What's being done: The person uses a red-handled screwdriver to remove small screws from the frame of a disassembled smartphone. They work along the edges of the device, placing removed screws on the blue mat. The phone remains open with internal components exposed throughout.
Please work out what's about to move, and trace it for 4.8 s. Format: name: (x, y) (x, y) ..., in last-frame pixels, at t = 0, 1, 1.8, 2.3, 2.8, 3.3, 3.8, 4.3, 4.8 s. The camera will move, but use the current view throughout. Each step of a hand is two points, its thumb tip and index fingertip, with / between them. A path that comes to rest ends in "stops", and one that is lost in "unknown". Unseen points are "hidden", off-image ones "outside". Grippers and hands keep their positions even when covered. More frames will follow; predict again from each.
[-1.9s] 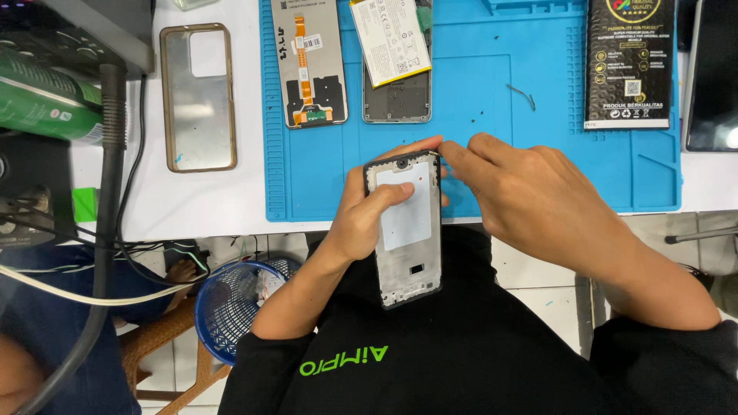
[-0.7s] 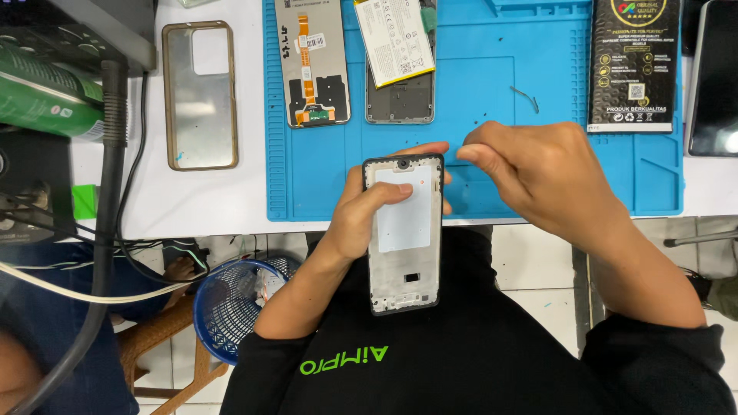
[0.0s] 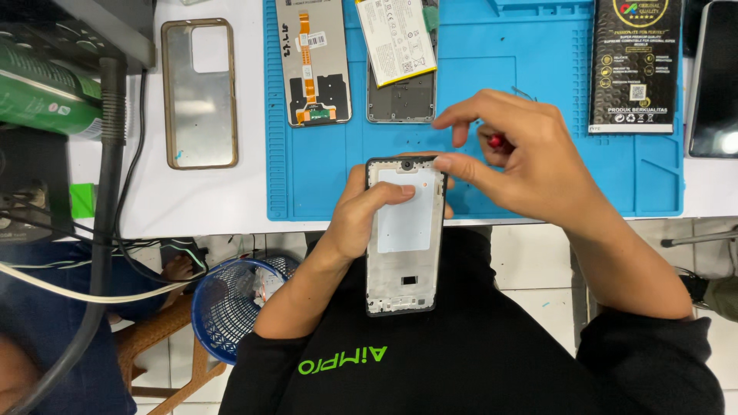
red-handled screwdriver: (496, 142) (449, 173) (479, 178) (480, 177) (482, 178) (496, 136) (462, 153) (488, 148) (507, 152)
left hand: (414, 195)/(445, 178) (407, 182)/(438, 151) (411, 181)/(439, 149) (410, 183)/(440, 150) (411, 182)/(439, 152) (408, 191)/(444, 150) (415, 201)/(413, 183) (419, 203)/(450, 177) (419, 198)/(420, 176)
right hand: (435, 168)/(437, 138) (463, 182)/(436, 150) (468, 177)/(438, 151) (478, 175)/(438, 151) (482, 176)/(438, 152) (504, 142)/(480, 121) (423, 173)/(439, 176) (442, 159)/(442, 159) (447, 167)/(450, 169)

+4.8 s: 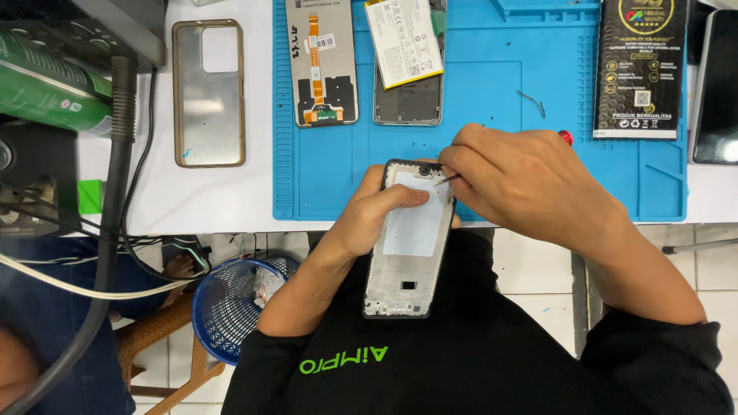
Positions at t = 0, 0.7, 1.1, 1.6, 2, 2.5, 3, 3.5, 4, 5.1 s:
red-handled screwdriver: (513, 156) (479, 157) (488, 160) (500, 164) (491, 160) (472, 158) (499, 146) hidden hidden hidden
left hand: (424, 199)/(426, 178) (426, 200)/(441, 184) (426, 202)/(446, 181) (426, 200)/(442, 175) (428, 204)/(448, 180) (429, 203)/(437, 209) (427, 202)/(463, 172) (431, 198)/(461, 166) stops
right hand: (454, 169)/(456, 171) (442, 179)/(440, 172) (466, 145)/(469, 152) (452, 173)/(449, 174) (446, 177)/(446, 176) (422, 173)/(449, 176) (476, 149)/(451, 110) (468, 194)/(432, 161) (468, 192)/(430, 163) (483, 202)/(439, 171)

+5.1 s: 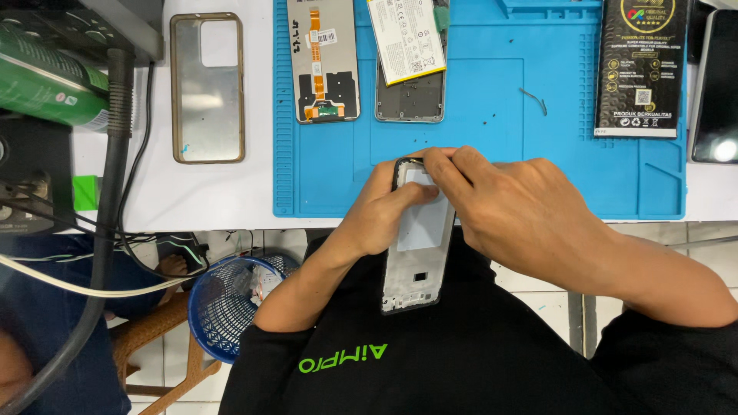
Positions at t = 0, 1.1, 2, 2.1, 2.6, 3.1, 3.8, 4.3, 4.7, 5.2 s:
silver smartphone frame: (420, 235) (417, 235) (409, 235) (409, 235) (407, 241) (406, 238) (405, 238) (408, 230) stops
left hand: (436, 194)/(466, 162) (433, 193)/(423, 201) (430, 199)/(461, 169) (430, 198)/(455, 171) (434, 207)/(463, 196) (431, 200)/(432, 186) (429, 197)/(438, 172) (422, 185)/(458, 156) stops
right hand: (485, 198)/(442, 167) (474, 190)/(434, 165) (453, 150)/(483, 145) (445, 159)/(438, 135) (419, 136)/(432, 162) (417, 161)/(419, 163) (412, 154)/(431, 165) (471, 176)/(426, 152) (466, 178)/(423, 152) (464, 181)/(418, 147)

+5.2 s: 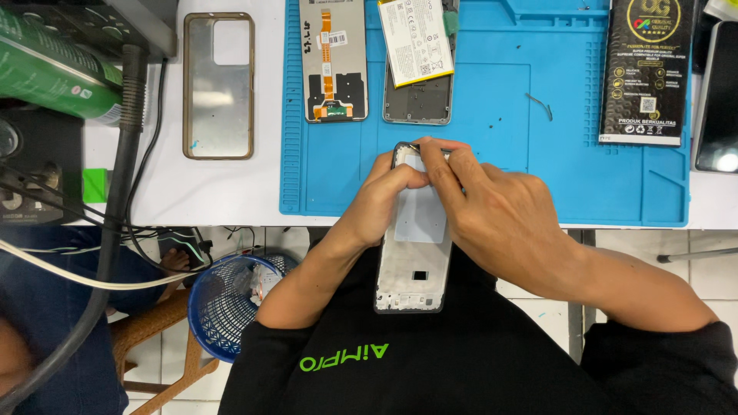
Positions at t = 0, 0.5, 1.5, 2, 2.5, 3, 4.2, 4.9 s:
silver smartphone frame: (416, 228) (419, 227) (417, 229) (422, 234) (443, 253) (440, 252) (397, 149) (383, 142)
red-handled screwdriver: hidden hidden hidden hidden (520, 168) (534, 168) (535, 176) (705, 171)
left hand: (429, 183)/(464, 159) (429, 182)/(466, 154) (428, 184)/(455, 172) (440, 196)/(488, 167) (471, 221)/(491, 213) (476, 222)/(499, 221) (339, 131)/(338, 53) (328, 122)/(324, 47)
right hand: (471, 182)/(427, 148) (469, 190)/(425, 144) (470, 180)/(433, 156) (507, 166)/(495, 142) (476, 175)/(467, 173) (473, 187)/(463, 178) (491, 164)/(492, 168) (661, 132)/(670, 143)

